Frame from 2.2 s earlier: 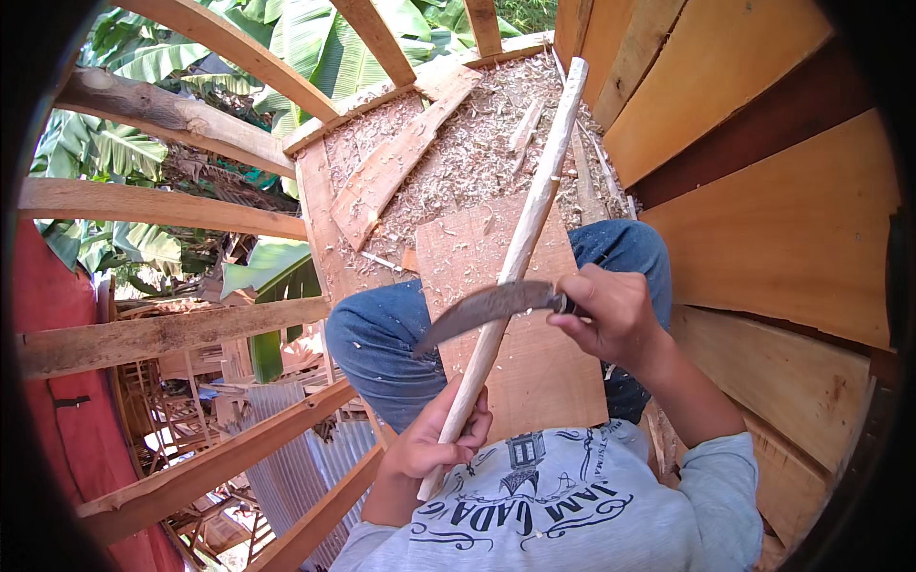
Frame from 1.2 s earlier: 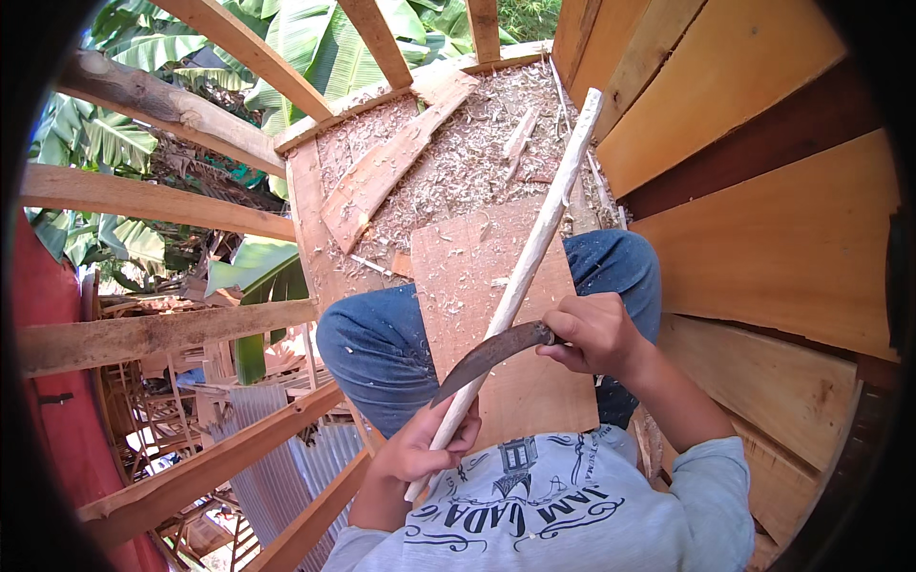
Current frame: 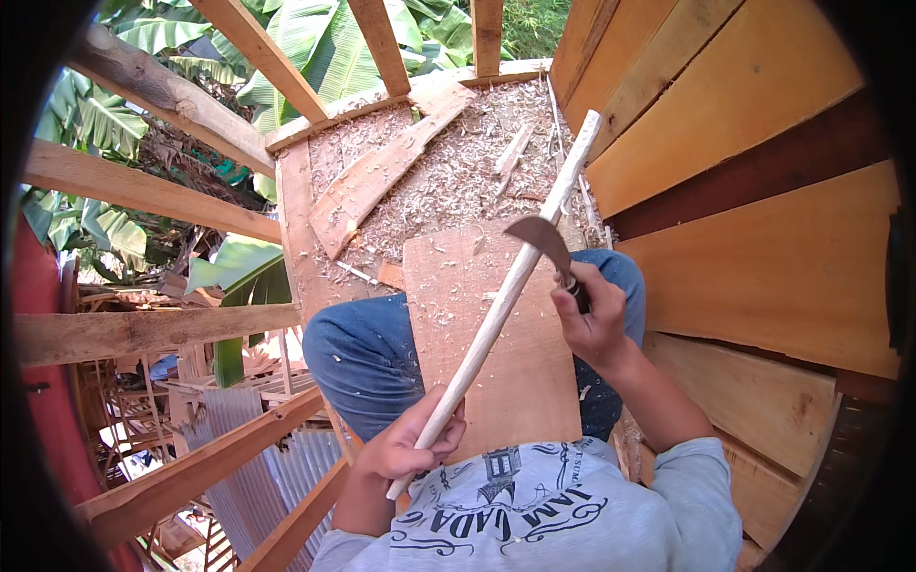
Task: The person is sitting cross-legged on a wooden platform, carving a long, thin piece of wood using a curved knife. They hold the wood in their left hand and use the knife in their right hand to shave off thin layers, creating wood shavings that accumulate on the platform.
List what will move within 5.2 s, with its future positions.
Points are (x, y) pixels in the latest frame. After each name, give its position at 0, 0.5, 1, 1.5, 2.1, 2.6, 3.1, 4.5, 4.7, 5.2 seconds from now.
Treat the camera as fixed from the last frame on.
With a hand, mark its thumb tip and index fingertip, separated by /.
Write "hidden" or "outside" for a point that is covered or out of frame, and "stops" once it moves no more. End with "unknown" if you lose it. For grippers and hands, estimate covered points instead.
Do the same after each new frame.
long pale wooden stick: (505, 300) (514, 300) (489, 293) (487, 291) (470, 287) (461, 297) (463, 298) (522, 261) (498, 250) (499, 245)
curved knife: (552, 247) (561, 251) (539, 262) (543, 236) (465, 337) (507, 250) (513, 246) (554, 257) (544, 262) (526, 292)
left hand: (432, 462)/(461, 411) (431, 465)/(460, 415) (417, 466)/(443, 418) (419, 464)/(447, 416) (418, 463)/(446, 414) (418, 464)/(443, 416) (420, 469)/(447, 422) (480, 415)/(468, 391) (478, 403)/(467, 383) (485, 406)/(464, 369)
right hand: (546, 290)/(557, 274) (551, 294)/(566, 281) (549, 295)/(559, 281) (553, 284)/(561, 265) (539, 281)/(544, 264) (542, 275)/(548, 261) (556, 253)/(562, 244) (508, 307)/(511, 309) (521, 315)/(513, 324) (535, 305)/(583, 305)

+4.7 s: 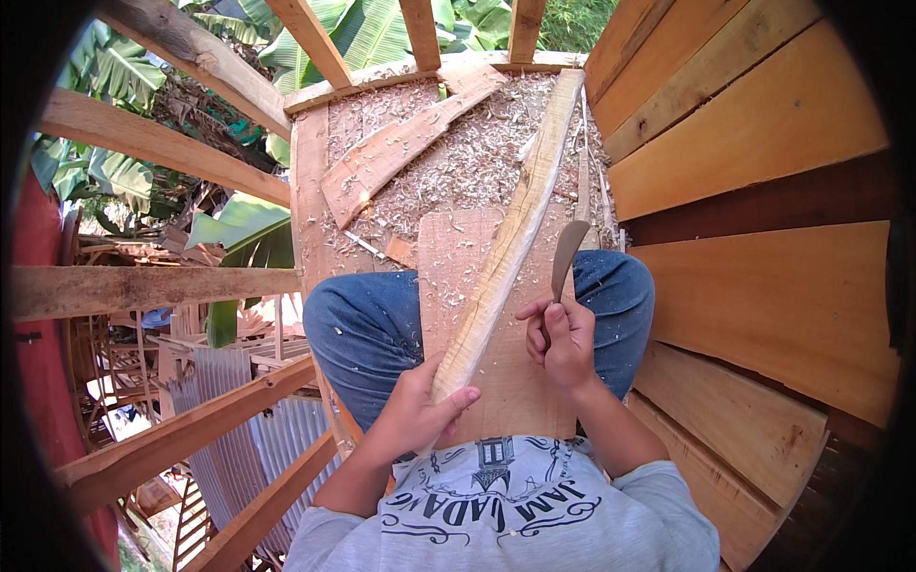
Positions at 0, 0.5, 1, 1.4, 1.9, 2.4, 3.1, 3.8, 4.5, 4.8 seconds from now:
long pale wooden stick: (518, 240) (521, 236) (486, 245) (501, 233) (512, 247) (487, 249) (519, 239) (524, 242) (512, 228) (530, 230)
curved knife: (564, 259) (541, 286) (580, 268) (511, 333) (544, 291) (541, 267) (522, 278) (509, 312) (519, 346) (513, 335)
left hand: (479, 394)/(469, 371) (487, 397)/(468, 357) (468, 418)/(455, 384) (475, 424)/(461, 379) (468, 435)/(456, 391) (455, 425)/(448, 387) (474, 415)/(466, 374) (473, 417)/(464, 378) (463, 415)/(459, 370) (472, 419)/(459, 373)
right hand: (535, 310)/(524, 317) (549, 301)/(595, 308) (584, 292)/(624, 307) (518, 343)/(586, 329) (531, 323)/(598, 310) (541, 285)/(602, 286) (518, 319)/(579, 314) (517, 338)/(569, 322) (531, 356)/(575, 345) (543, 336)/(592, 333)

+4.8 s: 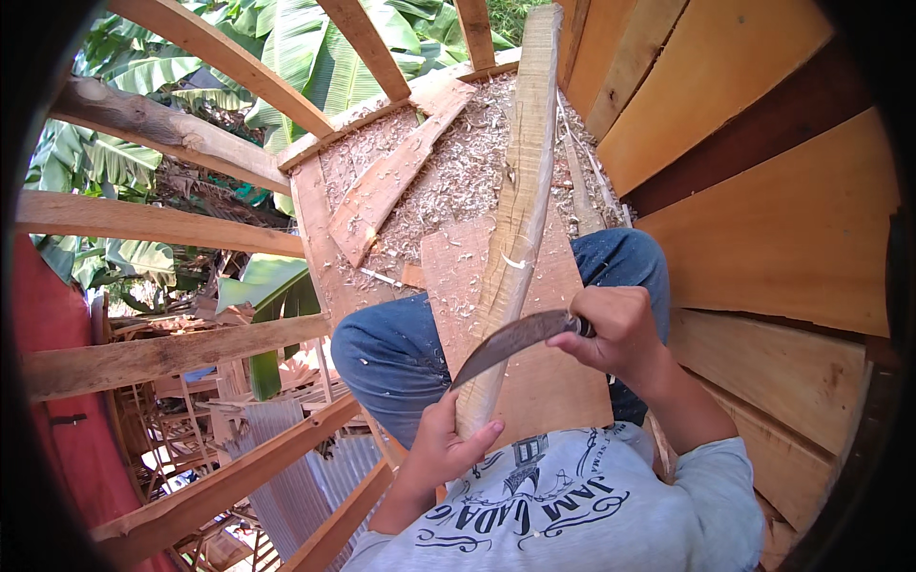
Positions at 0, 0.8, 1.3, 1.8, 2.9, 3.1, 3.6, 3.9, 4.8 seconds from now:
long pale wooden stick: (520, 229) (530, 237) (521, 229) (529, 235) (497, 229) (511, 246) (462, 258) (474, 254) (496, 259)
curved knife: (521, 333) (514, 363) (508, 356) (517, 350) (528, 238) (593, 151) (532, 290) (489, 314) (528, 195)
left hand: (499, 422)/(481, 380) (512, 422)/(494, 396) (512, 416)/(490, 391) (514, 418)/(497, 387) (493, 417)/(480, 376) (487, 424)/(477, 379) (452, 414)/(441, 381) (456, 408)/(446, 377) (458, 410)/(450, 386)
right hand: (549, 329)/(601, 316) (544, 330)/(587, 309) (539, 325)/(583, 308) (546, 311)/(577, 298) (544, 271)/(574, 274) (560, 239)/(581, 252) (537, 316)/(557, 315) (508, 330)/(537, 316) (534, 218)/(577, 230)

